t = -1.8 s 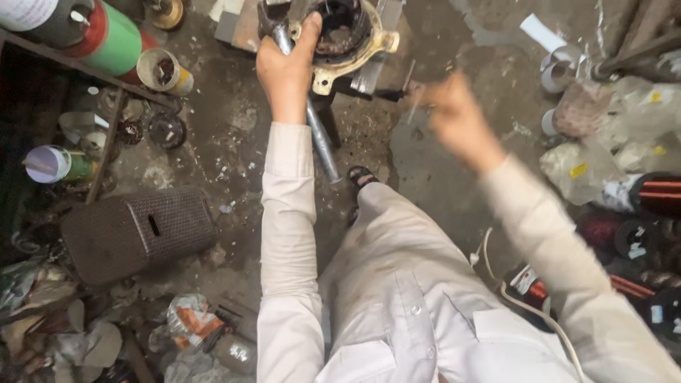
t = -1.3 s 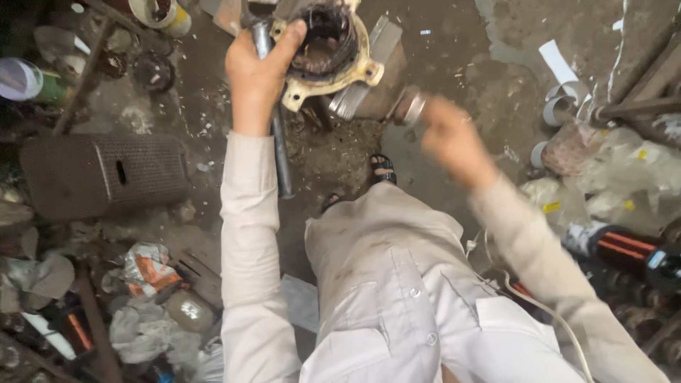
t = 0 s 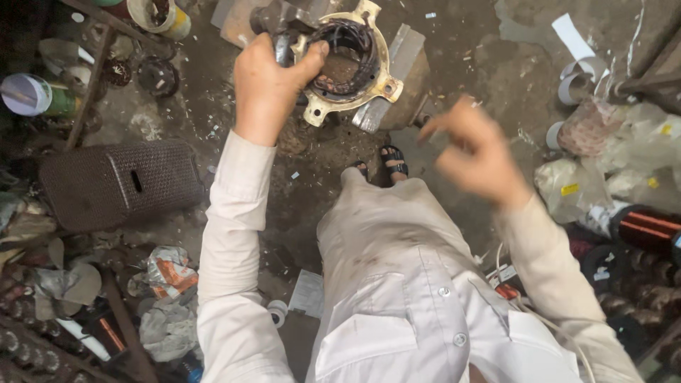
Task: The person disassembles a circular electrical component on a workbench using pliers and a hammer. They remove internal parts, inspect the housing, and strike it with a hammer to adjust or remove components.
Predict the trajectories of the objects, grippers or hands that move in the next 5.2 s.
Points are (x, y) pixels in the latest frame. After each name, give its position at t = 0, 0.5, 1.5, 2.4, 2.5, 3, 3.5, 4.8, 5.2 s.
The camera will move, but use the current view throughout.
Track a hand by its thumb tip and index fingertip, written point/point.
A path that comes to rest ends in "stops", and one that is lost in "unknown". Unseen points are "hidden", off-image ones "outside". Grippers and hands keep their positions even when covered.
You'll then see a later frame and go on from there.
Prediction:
steel hammer: (282, 47) (273, 62) (276, 74) (414, 140) (452, 115) (450, 112) (561, 83) (584, 169) (562, 131)
metal vise handle: (425, 115) (446, 87) (427, 111) (416, 129) stops
left hand: (323, 47)/(288, 54) (322, 52)/(288, 62) (309, 25)/(286, 34) (380, 141)/(386, 110) (356, 101)/(352, 74) (362, 124)/(342, 8) (366, 114)/(337, 3) (375, 120)/(343, 7) (373, 120)/(339, 10)
right hand: (449, 152)/(435, 136) (461, 84)/(448, 53) (420, 127)/(422, 101) (416, 183)/(385, 186) (459, 150)/(416, 165) (442, 153)/(455, 131) (496, 142)/(506, 118) (546, 121)/(552, 136) (600, 150)/(595, 161)

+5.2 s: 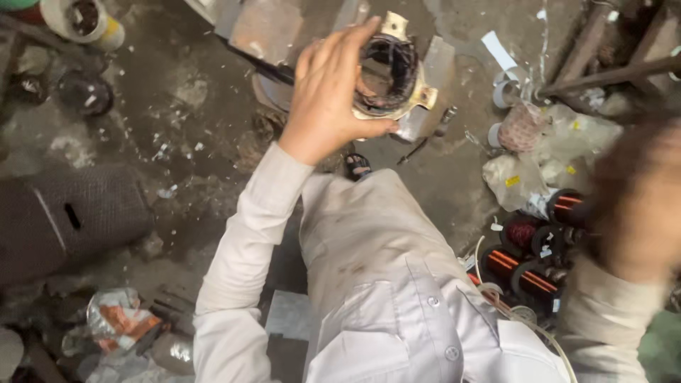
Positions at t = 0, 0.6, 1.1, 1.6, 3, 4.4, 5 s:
steel hammer: (598, 135) (569, 73) (453, 65) (451, 44) outside outside hidden
left hand: (391, 132)/(369, 24) (381, 122)/(322, 28) (398, 139)/(330, 28) (403, 129)/(328, 25) (425, 42)/(322, 75) (389, 2)/(305, 69) (386, 6)/(305, 70)
right hand: (616, 149)/(605, 158) (541, 138)/(524, 112) (491, 101)/(499, 78) (466, 100)/(475, 90) outside outside unknown

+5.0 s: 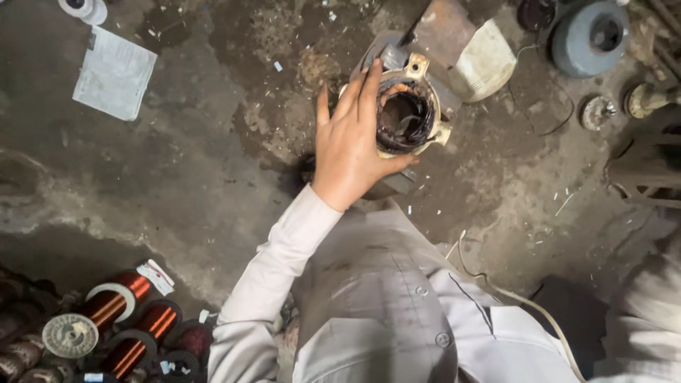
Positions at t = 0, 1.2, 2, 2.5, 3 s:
cream motor housing with copper windings: (400, 115) (400, 115) (400, 115) (402, 117) (414, 101)
steel hammer: hidden (613, 51) (482, 104) (507, 140) (485, 88)
left hand: (414, 164)/(370, 63) (415, 165)/(372, 69) (416, 166)/(373, 68) (424, 155)/(384, 84) (423, 164)/(360, 94)

